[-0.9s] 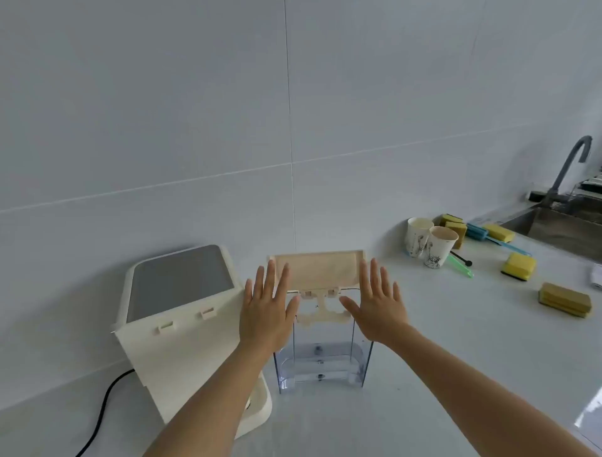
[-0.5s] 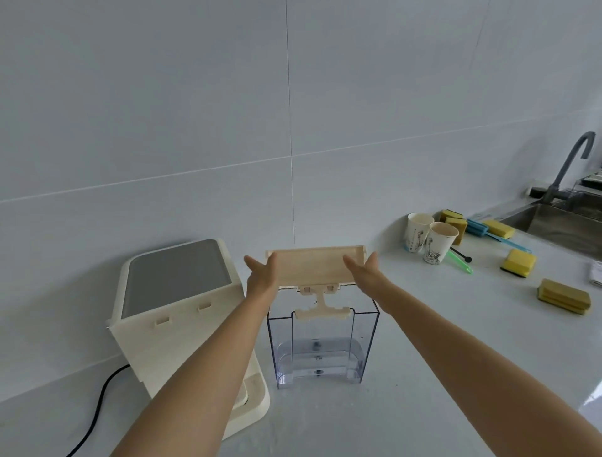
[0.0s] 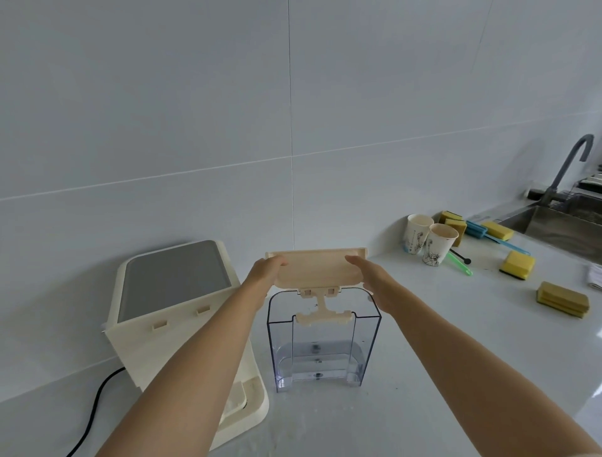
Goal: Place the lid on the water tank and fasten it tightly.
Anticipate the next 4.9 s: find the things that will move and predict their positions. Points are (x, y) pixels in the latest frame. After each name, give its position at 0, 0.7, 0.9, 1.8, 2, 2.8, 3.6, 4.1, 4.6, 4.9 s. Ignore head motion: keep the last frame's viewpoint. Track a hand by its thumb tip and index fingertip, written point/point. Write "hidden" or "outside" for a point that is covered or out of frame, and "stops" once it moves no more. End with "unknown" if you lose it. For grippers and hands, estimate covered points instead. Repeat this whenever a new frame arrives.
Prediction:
cream water tank lid: (317, 269) (322, 289) (323, 296) (321, 302) (320, 302) (323, 312) (319, 309) (322, 308) (326, 307) (331, 306)
clear plastic water tank: (322, 346) (322, 346) (322, 346) (322, 346) (322, 346) (328, 373) (320, 381) (316, 378) (329, 357) (331, 357)
left hand: (286, 262)/(280, 265) (272, 287)/(276, 284) (272, 297)/(272, 292) (292, 307)/(275, 329) (295, 307)/(281, 323) (308, 292)/(307, 292) (348, 330)/(299, 309) (342, 341)/(306, 311) (306, 330)/(290, 306) (303, 324)/(279, 285)
right hand: (343, 257)/(349, 265) (371, 280)/(367, 277) (372, 291)/(369, 285) (352, 284)/(352, 286) (349, 291)/(349, 294) (325, 331)/(335, 334) (300, 282)/(296, 272) (311, 281)/(304, 275) (349, 290)/(356, 282) (350, 301)/(364, 277)

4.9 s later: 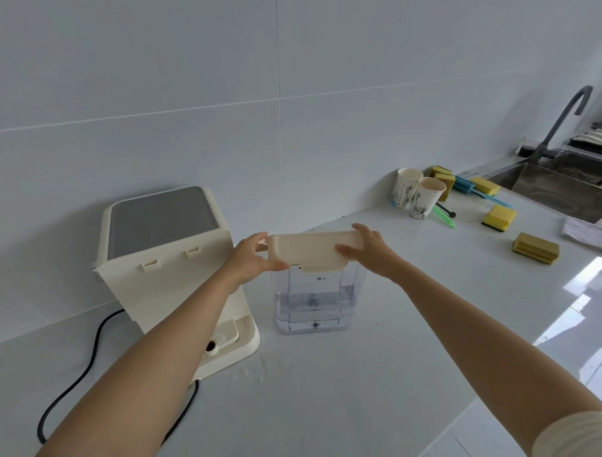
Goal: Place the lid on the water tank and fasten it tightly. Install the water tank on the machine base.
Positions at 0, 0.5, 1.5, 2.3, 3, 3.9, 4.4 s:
cream water tank lid: (317, 249) (318, 248) (256, 219) (157, 233) (171, 254) (174, 259) (177, 259)
clear plastic water tank: (316, 296) (315, 295) (262, 284) (171, 303) (184, 316) (185, 320) (187, 322)
left hand: (290, 265)/(267, 231) (299, 289)/(282, 260) (235, 284)/(225, 253) (134, 310)/(130, 281) (155, 322)/(140, 298) (156, 325)/(140, 292) (159, 326)/(145, 295)
right hand: (335, 245)/(350, 224) (339, 290)/(347, 249) (292, 271)/(296, 230) (200, 284)/(208, 243) (210, 300)/(216, 259) (209, 304)/(217, 260) (212, 305)/(220, 263)

